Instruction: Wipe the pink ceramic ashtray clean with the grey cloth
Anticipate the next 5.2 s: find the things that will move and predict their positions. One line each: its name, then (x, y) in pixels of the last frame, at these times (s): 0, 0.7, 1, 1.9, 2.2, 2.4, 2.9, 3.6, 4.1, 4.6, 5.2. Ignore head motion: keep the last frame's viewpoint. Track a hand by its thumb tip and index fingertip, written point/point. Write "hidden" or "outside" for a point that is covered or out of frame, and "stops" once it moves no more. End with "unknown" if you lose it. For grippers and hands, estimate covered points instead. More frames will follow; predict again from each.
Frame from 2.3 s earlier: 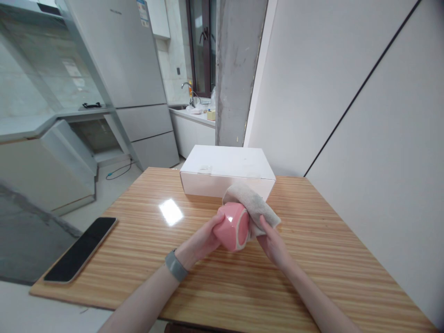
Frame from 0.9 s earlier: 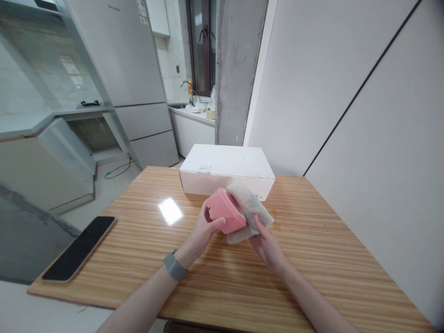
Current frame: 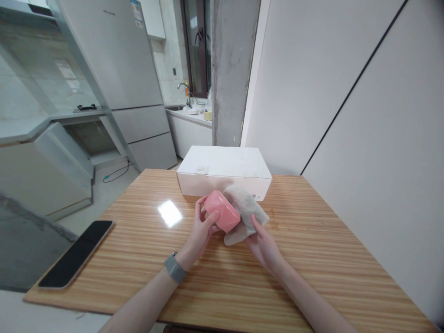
left hand: (218, 211)/(210, 199) (221, 212)/(214, 198) (219, 210)/(215, 198) (216, 209)/(212, 196) (220, 213)/(214, 198) (224, 218)/(214, 197) (230, 226)/(213, 193) (230, 224)/(214, 197) (234, 232)/(215, 196) (235, 234)/(218, 196) (227, 218)/(217, 200)

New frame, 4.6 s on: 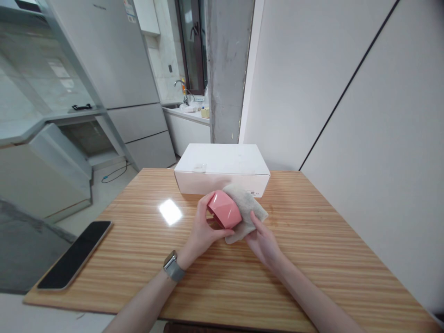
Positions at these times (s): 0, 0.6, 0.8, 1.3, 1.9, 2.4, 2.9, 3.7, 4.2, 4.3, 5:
grey cloth: (246, 211) (247, 208) (247, 209) (249, 208) (248, 210) (247, 208) (247, 209) (244, 207) (247, 211) (248, 210) (243, 223)
left hand: (233, 231)/(215, 194) (225, 215)/(215, 198) (228, 221)/(214, 196) (233, 231)/(217, 195) (221, 212)/(208, 192) (230, 225)/(213, 194) (226, 221)/(209, 193) (222, 215)/(218, 200) (226, 219)/(212, 198) (230, 227)/(215, 198) (231, 226)/(205, 190)
right hand: (250, 209)/(239, 205) (250, 210)/(240, 205) (250, 209)/(240, 204) (252, 208)/(241, 203) (251, 209)/(240, 204) (251, 209)/(241, 203) (255, 209)/(243, 204) (246, 219)/(238, 208) (253, 209)/(242, 204) (255, 206)/(244, 202) (251, 207)/(240, 203)

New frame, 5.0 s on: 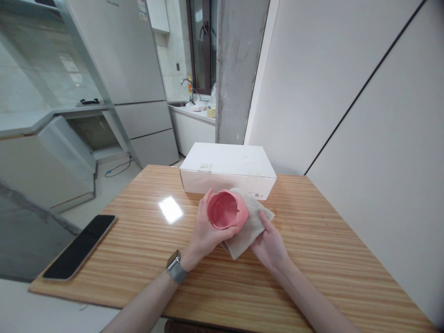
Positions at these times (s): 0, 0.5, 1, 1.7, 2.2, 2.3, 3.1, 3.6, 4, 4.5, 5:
pink ceramic ashtray: (227, 211) (225, 210) (216, 205) (223, 211) (271, 219) (282, 218) (293, 219) (291, 218) stops
grey cloth: (249, 226) (248, 226) (243, 240) (300, 281) (309, 285) stops
left hand: (236, 228)/(212, 190) (233, 226)/(214, 190) (226, 216)/(205, 185) (232, 224)/(214, 191) (285, 235)/(265, 194) (295, 236)/(275, 195) (311, 233)/(290, 197) (302, 227)/(282, 193) (242, 221)/(245, 217) (226, 242)/(229, 248) (226, 250)/(231, 252)
right hand: (256, 210)/(246, 205) (257, 208)/(247, 205) (250, 229)/(250, 220) (306, 259)/(316, 240) (328, 257)/(324, 253) (334, 258)/(329, 255) (343, 260)/(334, 255) (345, 260)/(335, 255) (318, 244)/(310, 240) (227, 247)/(223, 247) (229, 250)/(227, 255)

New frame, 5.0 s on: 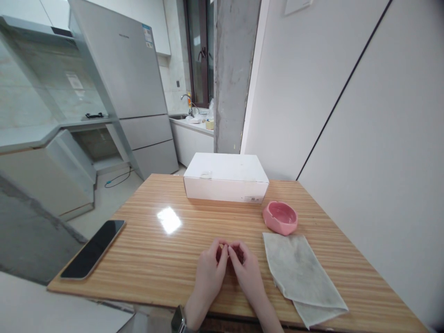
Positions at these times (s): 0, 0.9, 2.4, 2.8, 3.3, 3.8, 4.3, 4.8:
left hand: (226, 247)/(231, 249) (227, 247)/(230, 249) (227, 247)/(231, 249) (227, 248)/(231, 249) (227, 248)/(231, 249) (227, 248)/(231, 249) (227, 248)/(231, 250) (228, 239)/(230, 236)
right hand: (229, 247)/(227, 252) (229, 246)/(226, 252) (229, 247)/(225, 252) (229, 248)/(226, 253) (229, 247)/(225, 252) (229, 248)/(225, 252) (229, 247)/(225, 252) (241, 243)/(237, 252)

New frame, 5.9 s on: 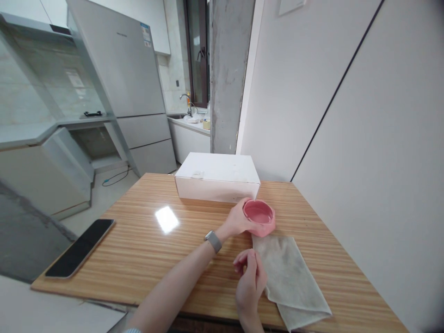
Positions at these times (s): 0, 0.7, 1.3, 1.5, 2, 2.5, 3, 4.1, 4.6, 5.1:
pink ceramic ashtray: (259, 216) (157, 208) (152, 205) stops
grey cloth: (289, 277) (289, 277) (278, 274) (282, 277) (251, 261) (186, 265) (132, 252) (125, 251) stops
left hand: (263, 230)/(254, 201) (164, 211)/(152, 199) (161, 206)/(148, 197) (161, 206)/(149, 197) (179, 218)/(169, 198) (177, 250)/(178, 226) (123, 243)/(125, 235) (215, 259)/(222, 257) stops
right hand: (250, 251)/(240, 266) (243, 247)/(234, 262) (289, 250)/(299, 241) (294, 260)/(308, 254) (263, 249)/(262, 239) (234, 254)/(230, 239) (248, 254)/(243, 252) (221, 260)/(216, 265) stops

